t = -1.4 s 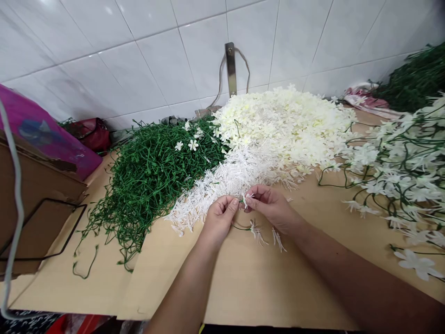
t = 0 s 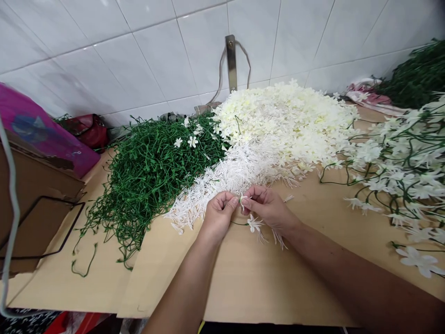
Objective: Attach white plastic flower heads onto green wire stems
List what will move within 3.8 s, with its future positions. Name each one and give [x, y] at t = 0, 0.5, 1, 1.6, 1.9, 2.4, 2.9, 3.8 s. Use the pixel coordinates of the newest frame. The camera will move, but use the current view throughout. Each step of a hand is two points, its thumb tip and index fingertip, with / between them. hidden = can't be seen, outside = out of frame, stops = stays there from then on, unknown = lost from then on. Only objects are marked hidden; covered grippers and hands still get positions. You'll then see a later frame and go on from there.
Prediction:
green wire stem with white flower heads: [246, 215] [244, 220] [241, 216] [245, 218] [247, 218] [386, 190] hidden hidden
left hand: [243, 197]/[236, 206] [243, 202]/[234, 212] [242, 200]/[234, 212] [244, 194]/[235, 208] [243, 196]/[235, 209] [225, 190]/[228, 193] [236, 199]/[238, 203] [232, 195]/[234, 207]
right hand: [240, 199]/[245, 201] [237, 208]/[245, 209] [237, 207]/[244, 208] [233, 205]/[241, 203] [235, 202]/[244, 202] [386, 172]/[393, 177] unknown

